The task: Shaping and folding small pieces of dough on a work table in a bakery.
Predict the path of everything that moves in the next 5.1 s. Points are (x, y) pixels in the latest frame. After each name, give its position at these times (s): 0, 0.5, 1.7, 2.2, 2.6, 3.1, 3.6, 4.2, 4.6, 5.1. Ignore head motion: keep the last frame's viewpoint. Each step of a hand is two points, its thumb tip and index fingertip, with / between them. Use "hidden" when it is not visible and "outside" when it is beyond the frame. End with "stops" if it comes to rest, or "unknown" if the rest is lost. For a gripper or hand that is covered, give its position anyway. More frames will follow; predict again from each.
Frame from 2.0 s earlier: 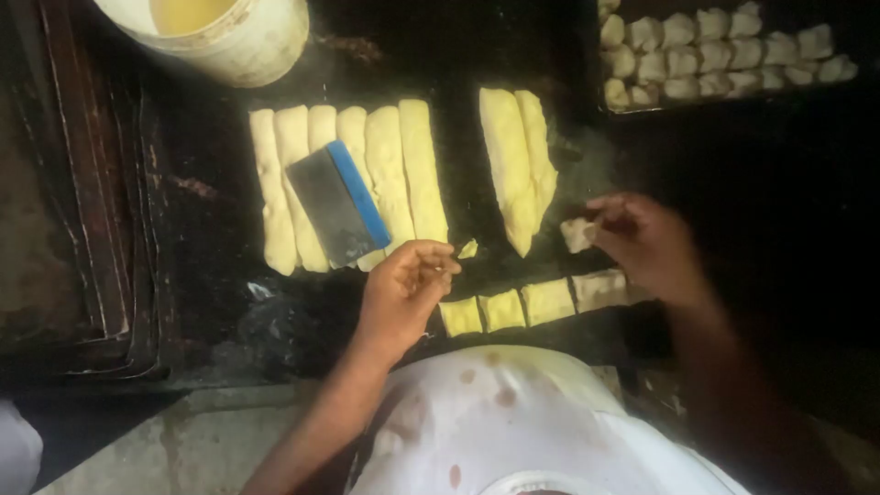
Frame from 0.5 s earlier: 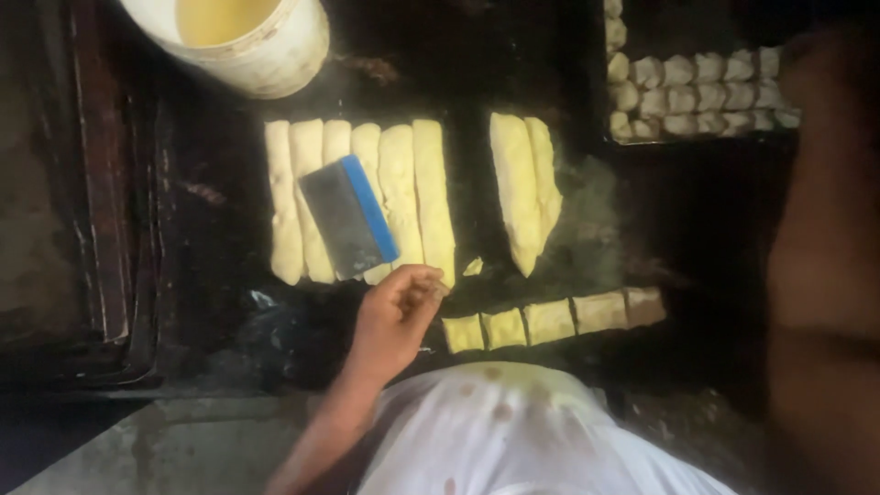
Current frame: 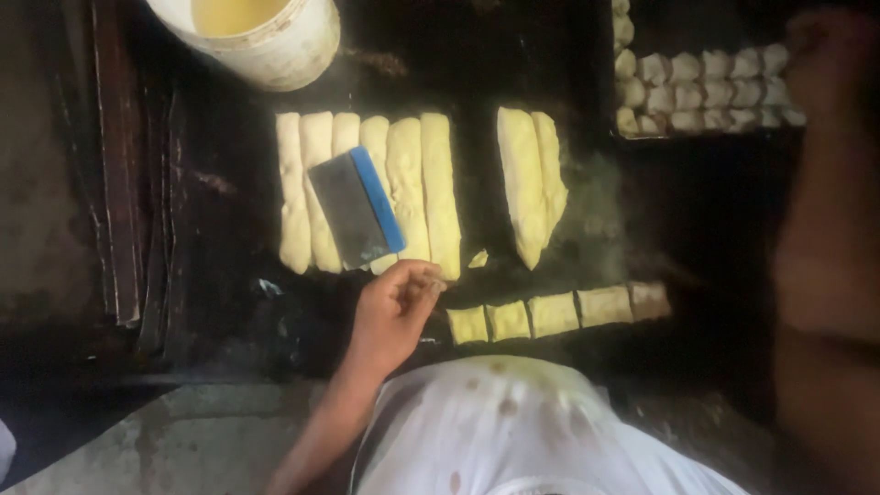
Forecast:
flat yellow dough piece: (467, 325) (467, 325) (330, 320) hidden hidden hidden (305, 358) stops
square dough piece: (509, 320) (509, 320) (493, 331) (332, 327) (339, 308) (341, 321) (394, 340) (406, 353) (389, 349) (309, 325)
left hand: (439, 288)/(439, 276) (400, 305)/(398, 294) (353, 371)/(333, 337) (326, 337)/(335, 323) (346, 312)/(347, 296) (345, 326)/(346, 306) (397, 348)/(409, 333) (404, 365)/(407, 361) (399, 361)/(391, 326) (326, 326)/(326, 298)
right hand: (808, 46)/(800, 43) (818, 58)/(809, 52) (510, 341)/(507, 317) (356, 345)/(345, 316) (370, 333)/(354, 325) (408, 359)/(406, 343) (410, 332)/(413, 317) (424, 332)/(416, 309) (411, 337)/(408, 324) (390, 342)/(369, 323)

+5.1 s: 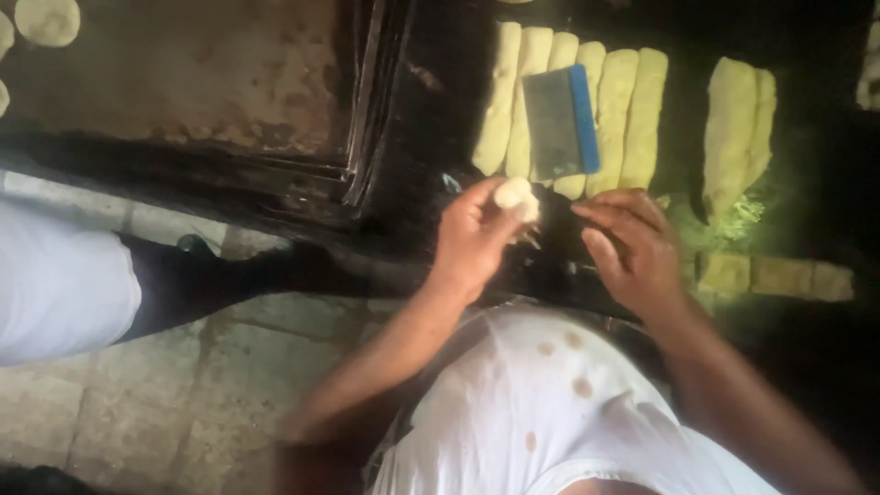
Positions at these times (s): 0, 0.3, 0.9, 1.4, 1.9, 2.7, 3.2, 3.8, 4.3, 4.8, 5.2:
square dough piece: (517, 198) (494, 198) (516, 209) (635, 233) (666, 259) hidden hidden outside stops
square dough piece: (725, 272) (725, 272) (725, 272) (725, 272) (725, 272) (725, 272) (725, 272) (725, 272) (653, 303) (580, 264) (564, 261)
left hand: (524, 207)/(523, 185) (509, 208)/(505, 186) (518, 223)/(523, 198) (597, 244)/(599, 223) (603, 238)/(596, 196) (560, 185)/(564, 179) (563, 182)/(565, 172) (557, 208)/(560, 196) (603, 295)/(610, 257) (571, 263)/(583, 260) (556, 276)/(538, 275)
right hand: (587, 237)/(579, 210) (539, 241)/(538, 224) (567, 264)/(554, 241) (610, 279)/(608, 269) (627, 261)/(636, 243) outside unknown

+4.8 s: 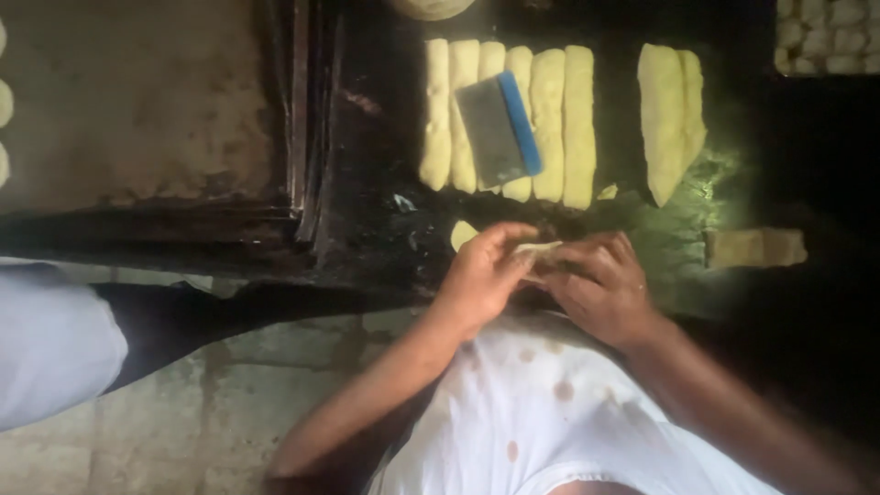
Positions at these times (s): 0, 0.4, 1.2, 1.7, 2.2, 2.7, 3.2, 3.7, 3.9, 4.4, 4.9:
square dough piece: (538, 253) (523, 252) (484, 233) (521, 232) (589, 255) (651, 234) (759, 124) hidden hidden hidden hidden
left hand: (532, 253)/(543, 248) (517, 268)/(501, 271) (488, 248)/(497, 219) (528, 243)/(532, 221) (592, 264)/(584, 265) (587, 242)/(586, 220) (563, 214)/(571, 207) (554, 194)/(555, 183) (563, 196)/(567, 187) (554, 204)/(556, 192) (570, 238)/(573, 220)
right hand: (547, 282)/(544, 272) (538, 254)/(533, 238) (603, 201)/(606, 167) (538, 272)/(538, 239) (615, 246)/(608, 211) (685, 215)/(686, 199) (761, 134)/(765, 105) outside outside (850, 13)/outside (744, 248)/(747, 227)

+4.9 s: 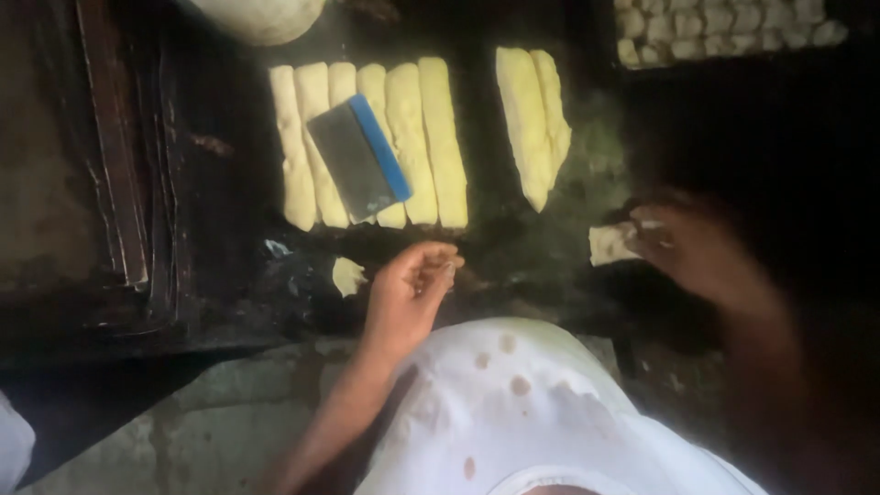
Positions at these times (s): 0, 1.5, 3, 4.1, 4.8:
square dough piece: (613, 243) (416, 308) (470, 296) outside hidden
left hand: (449, 271)/(451, 250) (411, 307)/(396, 313) (476, 293)/(483, 271) (446, 236)/(450, 224) (458, 224)/(457, 209)
right hand: (631, 244)/(633, 220) (448, 301)/(454, 286) (491, 299)/(482, 275) outside outside

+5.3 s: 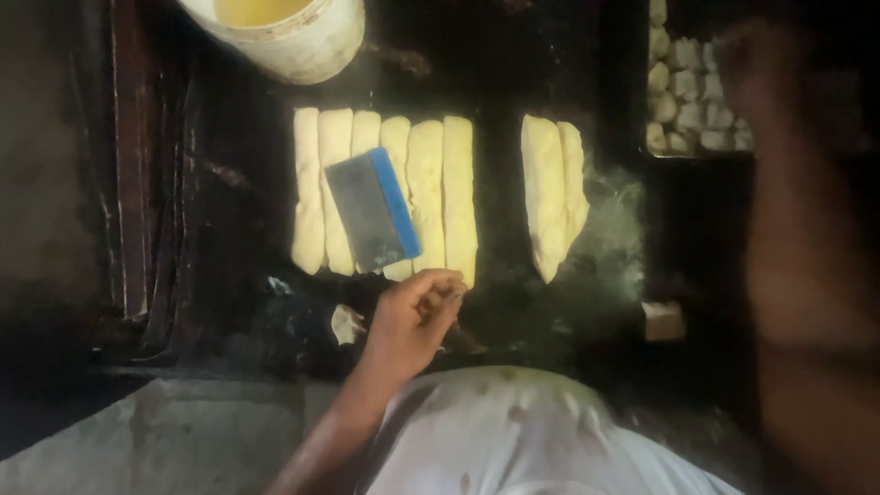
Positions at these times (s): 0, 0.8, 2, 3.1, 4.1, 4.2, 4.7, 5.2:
square dough piece: (664, 320) (647, 338) (314, 366) (343, 365) (485, 341) (485, 338) (482, 346) (682, 147)
left hand: (459, 301)/(462, 282) (466, 352)/(468, 334) (337, 384)/(343, 359) (334, 389)/(332, 332) (431, 362)/(433, 301) (422, 350)/(426, 305) (407, 340)/(408, 303) (404, 310)/(404, 285)
right hand: (733, 50)/(734, 46) (650, 342)/(666, 333) (343, 361)/(350, 321) (380, 349)/(381, 334) (503, 339)/(504, 333) (504, 336)/(507, 327) (499, 338)/(496, 310) (702, 140)/(716, 139)

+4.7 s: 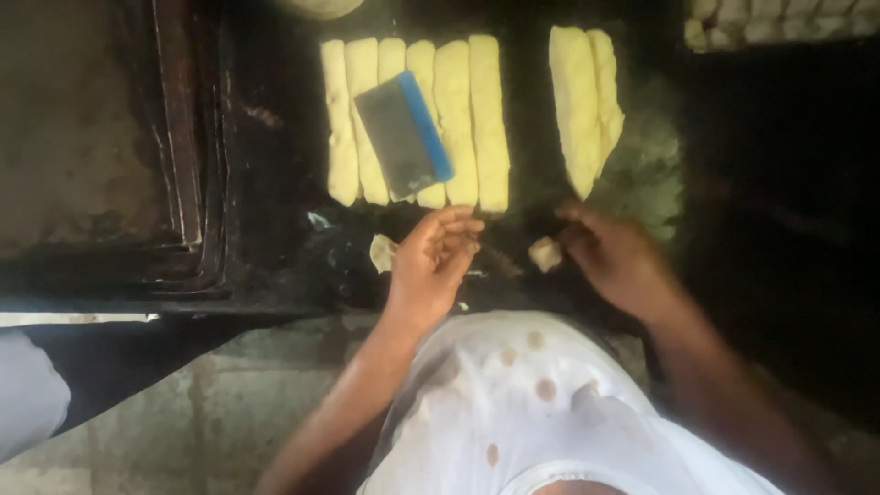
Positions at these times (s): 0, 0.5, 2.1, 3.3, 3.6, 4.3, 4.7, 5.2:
square dough piece: (546, 253) (745, 23) hidden hidden hidden hidden hidden hidden
long dough strip: (490, 122) (490, 122) (490, 122) (490, 122) (490, 122) (490, 122) (513, 296) (539, 229)
left hand: (471, 250)/(470, 213) (468, 218)/(466, 193) (474, 221)/(474, 208) (322, 258)/(321, 246) (299, 261)/(298, 250) (349, 255)/(349, 243) (471, 229)/(495, 206) (449, 247)/(447, 237)
right hand: (564, 242)/(556, 217) (768, 10)/(785, 6) outside (513, 293)/(501, 287) (687, 116)/(668, 101) (526, 45)/(533, 21) (590, 290)/(580, 246) (642, 233)/(653, 219)

